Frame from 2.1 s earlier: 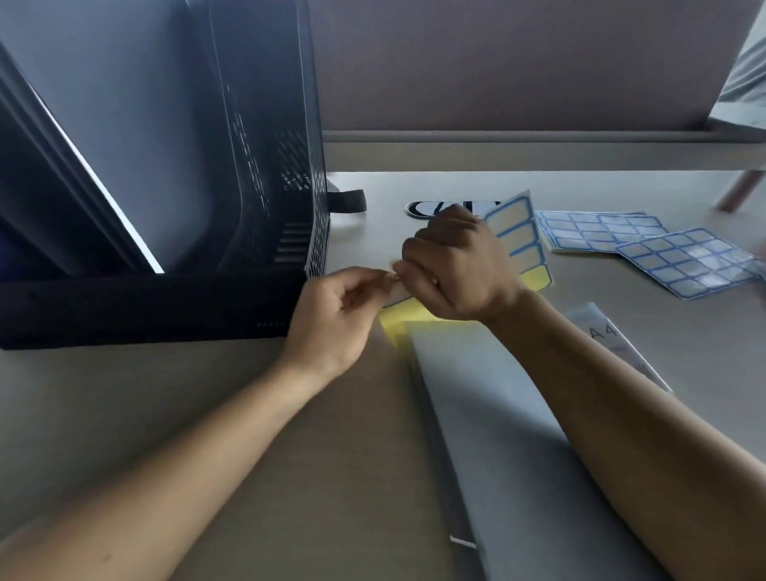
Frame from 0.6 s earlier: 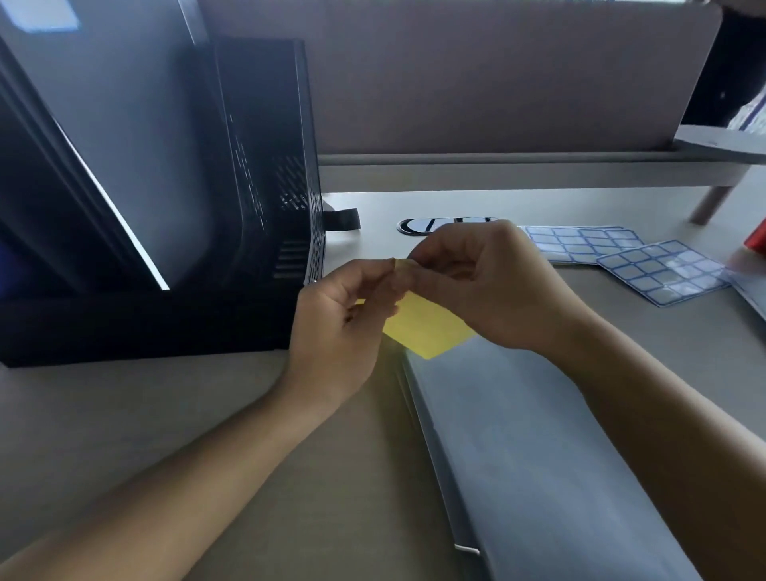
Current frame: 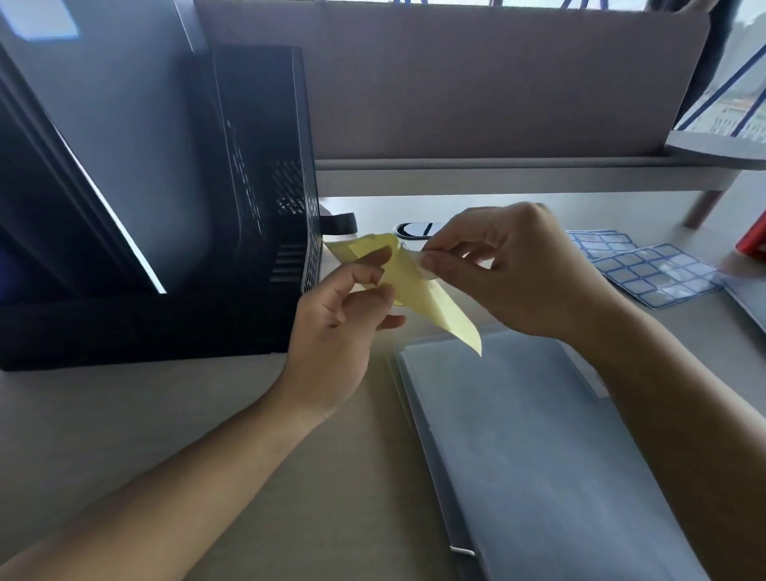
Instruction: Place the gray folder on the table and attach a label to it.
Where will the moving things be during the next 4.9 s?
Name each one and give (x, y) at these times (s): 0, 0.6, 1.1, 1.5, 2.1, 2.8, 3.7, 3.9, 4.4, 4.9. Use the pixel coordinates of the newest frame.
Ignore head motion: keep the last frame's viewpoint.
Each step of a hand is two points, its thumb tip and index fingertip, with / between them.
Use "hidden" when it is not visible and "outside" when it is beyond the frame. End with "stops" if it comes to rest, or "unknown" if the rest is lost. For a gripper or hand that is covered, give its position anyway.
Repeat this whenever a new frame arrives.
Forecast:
yellow label backing sheet: (409, 283) (417, 273) (498, 284) (466, 307) stops
blue-bordered white label: (421, 261) (450, 232) (494, 200) (484, 238) (474, 278) (419, 308) (465, 308) (442, 337) (438, 338) (434, 342)
translucent gray A4 folder: (551, 467) (551, 467) (551, 467) (551, 467) (551, 467) (551, 467) (551, 467) (574, 483) stops
left hand: (390, 289)/(397, 288) (375, 278)/(391, 258) (420, 262)/(434, 261) (375, 266)/(358, 236) (404, 304)/(389, 280) (404, 310)/(406, 303) (403, 337)/(405, 334) (411, 335)/(408, 312) (424, 368)/(443, 333) (426, 372)/(446, 331)
right hand: (427, 255)/(420, 260) (466, 221)/(458, 237) (506, 190)/(501, 194) (454, 284)/(452, 279) (482, 282)/(474, 276) (427, 300)/(422, 287) (468, 314)/(470, 310) (449, 331)/(461, 334) (450, 333)/(458, 336) (444, 337)/(453, 339)

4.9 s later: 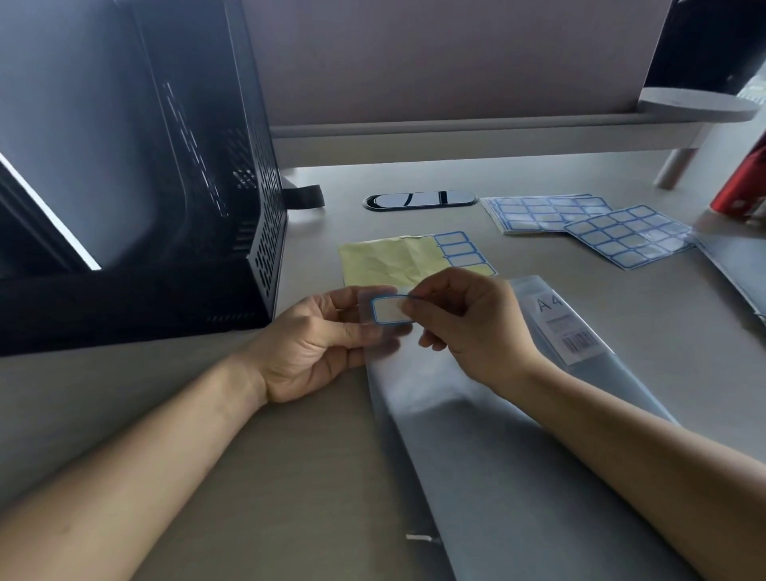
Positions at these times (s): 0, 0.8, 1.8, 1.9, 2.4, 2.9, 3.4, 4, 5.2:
left hand: (381, 338)/(404, 296) (386, 335)/(404, 294) (391, 346)/(405, 296) (389, 334)/(404, 294) (394, 316)/(402, 296) (389, 318)/(398, 298) (386, 304)/(396, 302) (393, 323)/(397, 303) (393, 309)/(406, 320)

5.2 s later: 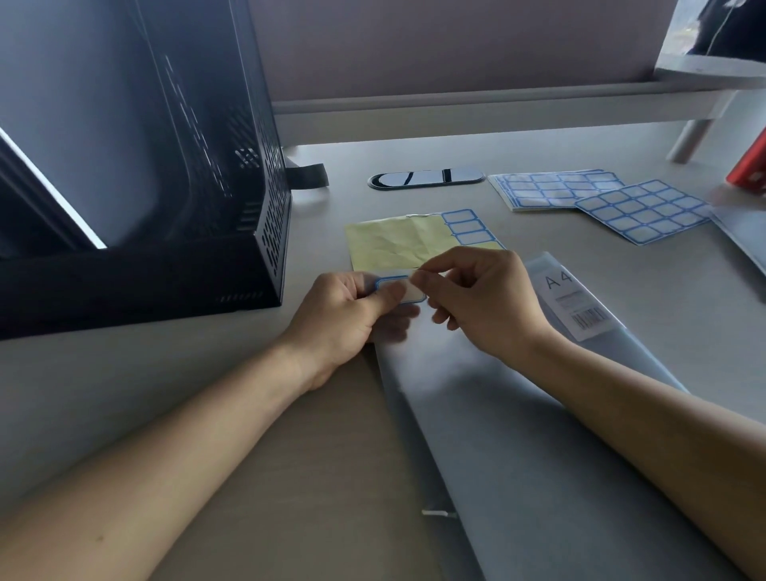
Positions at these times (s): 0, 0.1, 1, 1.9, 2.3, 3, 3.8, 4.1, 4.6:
left hand: (402, 286)/(416, 296) (402, 286)/(417, 297) (400, 270)/(412, 297) (420, 292)/(421, 290) (412, 295)/(414, 292) (420, 300)/(425, 302) (420, 305)/(424, 309) (420, 297)/(430, 302) (412, 294)/(432, 302)
right hand: (415, 272)/(417, 280) (413, 272)/(417, 280) (417, 274)/(419, 271) (425, 274)/(423, 279) (415, 267)/(415, 266) (421, 246)/(414, 274) (409, 282)/(417, 288) (408, 281)/(414, 287) (406, 292)/(416, 287)

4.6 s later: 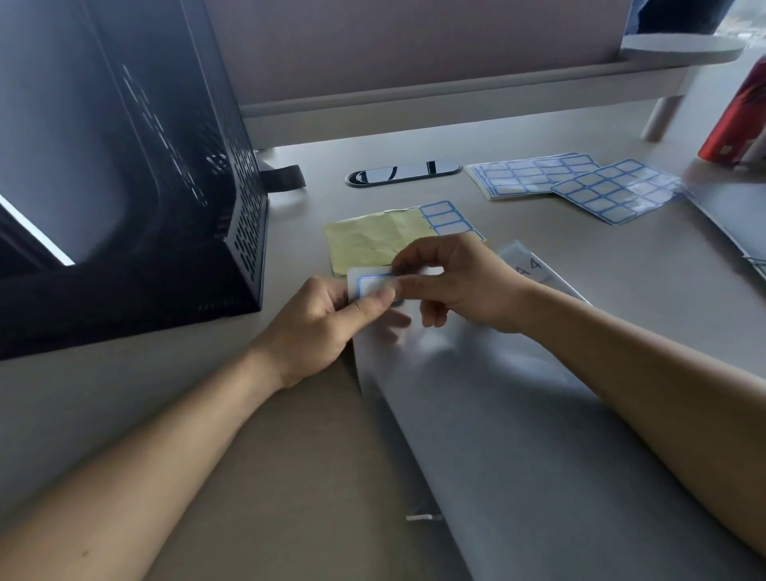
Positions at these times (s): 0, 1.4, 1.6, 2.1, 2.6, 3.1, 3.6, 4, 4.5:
blue-bordered white label: (378, 287) (378, 293) (379, 293) (378, 293) (381, 289) (385, 335) (360, 275) (166, 47) hidden
translucent gray A4 folder: (533, 419) (531, 418) (532, 418) (533, 417) (535, 406) (572, 451) (536, 405) (455, 306) hidden
left hand: (388, 289)/(409, 296) (374, 261)/(388, 305) (377, 258)/(389, 299) (371, 265)/(400, 283) (380, 268)/(383, 298) (426, 400)/(388, 350) (423, 338)/(372, 303) (268, 281)/(296, 232) unknown
right hand: (383, 287)/(394, 282) (388, 274)/(405, 286) (387, 272)/(402, 286) (375, 275)/(397, 289) (387, 274)/(389, 274) (527, 245)/(544, 242) (557, 295)/(564, 312) (578, 90)/(567, 77) unknown

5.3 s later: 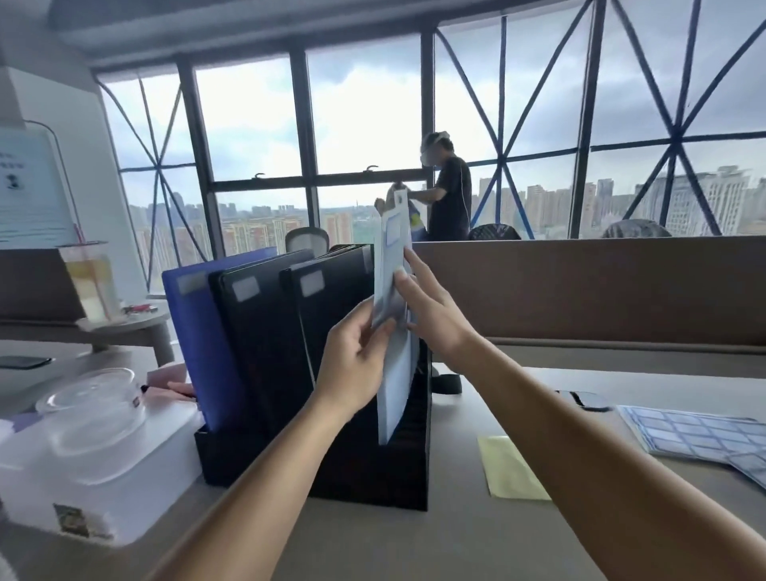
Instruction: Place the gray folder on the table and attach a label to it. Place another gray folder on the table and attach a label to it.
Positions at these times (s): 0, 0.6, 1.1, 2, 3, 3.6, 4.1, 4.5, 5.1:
yellow label backing sheet: (521, 470) (521, 470) (521, 470) (521, 470) (521, 470) (521, 470) (521, 470) (521, 470) (543, 465)
blue-bordered white label: (393, 229) (349, 276) (360, 274) stops
translucent gray A4 folder: (396, 321) (376, 342) stops
translucent gray A4 folder: outside outside outside outside (765, 446) outside outside (631, 545) (631, 545)
left hand: (390, 319)/(403, 294) (364, 385)/(346, 362) (546, 494)/(546, 487) outside (701, 401)/(722, 426) (583, 499)/(604, 496) outside (533, 511)/(497, 481) (541, 516)/(526, 498)
right hand: (390, 268)/(397, 243) (353, 344)/(364, 314) (615, 444)/(618, 460) outside outside (642, 534)/(624, 499) outside/(575, 552) (596, 490)/(597, 481) (579, 461)/(621, 471)

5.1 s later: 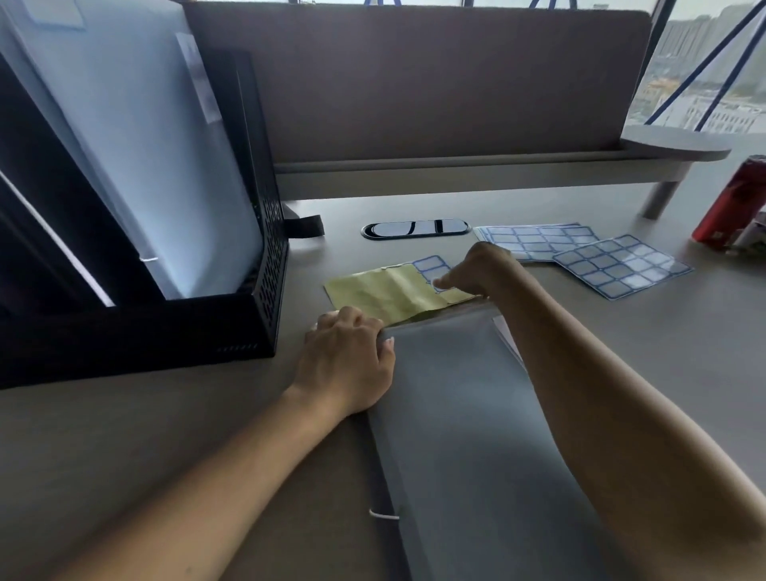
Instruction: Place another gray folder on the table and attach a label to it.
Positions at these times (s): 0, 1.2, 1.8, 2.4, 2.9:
yellow label backing sheet: (401, 291) (334, 241) (298, 157) (304, 151) (306, 169)
left hand: (390, 336)/(380, 323) (366, 190)/(338, 114) (347, 149)/(325, 76) (337, 152)/(331, 74) (338, 149)/(318, 86)
right hand: (433, 281)/(469, 283) (388, 91)/(376, 87) (346, 138)/(335, 90) (363, 122)/(342, 116) (366, 129)/(341, 139)

